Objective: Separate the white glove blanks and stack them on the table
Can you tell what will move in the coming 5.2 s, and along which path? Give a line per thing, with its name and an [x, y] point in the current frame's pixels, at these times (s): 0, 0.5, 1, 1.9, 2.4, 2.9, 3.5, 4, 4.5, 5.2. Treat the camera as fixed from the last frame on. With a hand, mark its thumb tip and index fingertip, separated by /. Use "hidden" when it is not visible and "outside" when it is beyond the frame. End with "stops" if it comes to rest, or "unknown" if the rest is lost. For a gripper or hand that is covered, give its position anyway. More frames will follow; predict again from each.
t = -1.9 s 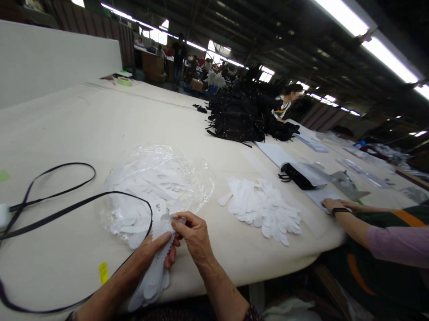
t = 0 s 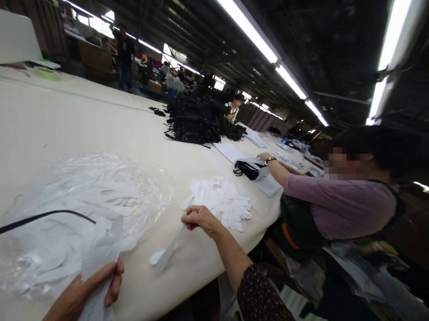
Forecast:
bundle of white glove blanks: hidden [90, 298] [86, 302] [93, 297] [90, 293] [87, 296] [86, 294] [89, 291] stops
single white glove blank: [171, 246] [188, 208] [188, 208] hidden hidden hidden hidden hidden hidden hidden
single white glove blank: hidden hidden hidden [136, 233] [198, 200] hidden hidden hidden hidden hidden
right hand: [179, 217]/[183, 218] [183, 189]/[184, 179] [114, 245]/[106, 235] [166, 206]/[165, 208] [207, 200]/[207, 193] [135, 240]/[133, 240] [108, 249]/[112, 255] [115, 245]/[117, 246] [116, 247]/[121, 245] [111, 244]/[121, 245]

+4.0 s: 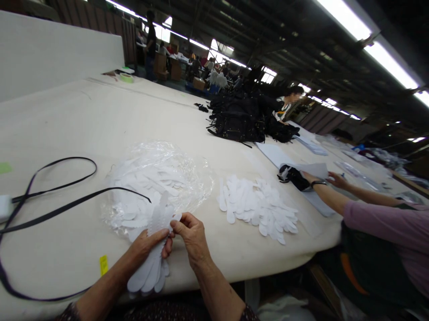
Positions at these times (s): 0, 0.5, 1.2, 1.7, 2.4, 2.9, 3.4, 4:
left hand: [171, 228]/[172, 236] [171, 227]/[172, 241] [173, 230]/[172, 249] [171, 226]/[170, 245] [173, 229]/[172, 249] [171, 228]/[170, 247] [170, 226]/[170, 246] [171, 228]/[172, 241]
right hand: [173, 219]/[173, 220] [174, 221]/[176, 220] [171, 217]/[176, 220] [174, 217]/[175, 213] [173, 215]/[176, 216] [176, 218]/[177, 220] [173, 225]/[176, 213] [173, 230]/[174, 216]

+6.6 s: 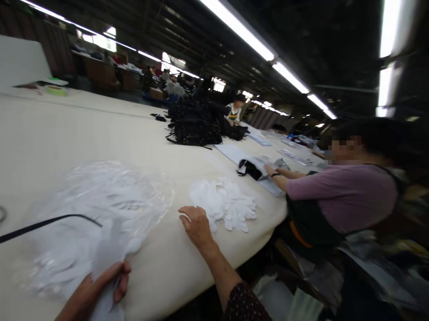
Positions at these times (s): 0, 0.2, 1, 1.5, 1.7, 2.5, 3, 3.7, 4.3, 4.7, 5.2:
bundle of white glove blanks: [107, 272] [97, 294] [94, 293] [93, 302] [92, 304] [94, 296] [94, 296] [94, 303] [89, 305] [89, 301] [90, 309]
single white glove blank: hidden hidden hidden hidden hidden hidden hidden [108, 278] [128, 267] [122, 294] [123, 293]
left hand: [126, 262]/[125, 273] [122, 257]/[125, 270] [118, 258]/[123, 268] [124, 260]/[128, 276] [124, 258]/[129, 276] [117, 260]/[126, 271] [116, 259]/[127, 276] [110, 259]/[127, 277] [112, 256]/[117, 274] [105, 254]/[114, 260] [112, 255]/[118, 274]
right hand: [182, 217]/[177, 212] [140, 236]/[136, 236] [121, 246]/[122, 241] [108, 254]/[110, 248] [108, 258]/[112, 256] [122, 245]/[127, 245] [123, 239]/[122, 237] [123, 240]/[127, 231] [147, 226]/[152, 228] [130, 252]/[136, 251] [121, 258]/[125, 254]

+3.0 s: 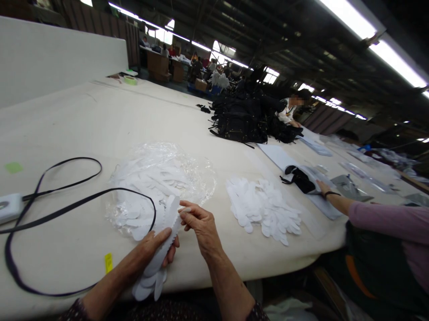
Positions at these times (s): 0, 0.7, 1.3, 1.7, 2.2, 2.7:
bundle of white glove blanks: [158, 249] [155, 254] [152, 254] [153, 251] [155, 257] [154, 258]
single white glove blank: hidden [166, 239] [183, 237] [177, 257] [179, 256] [173, 255]
left hand: [172, 226]/[177, 244] [167, 225]/[176, 244] [169, 223]/[170, 239] [165, 220]/[169, 227] [170, 223]/[173, 239] [173, 226]/[174, 245]
right hand: [181, 213]/[179, 211] [180, 214]/[182, 207] [200, 209]/[202, 211] [185, 225]/[188, 226] [178, 228]/[180, 225] [182, 222]/[184, 222]

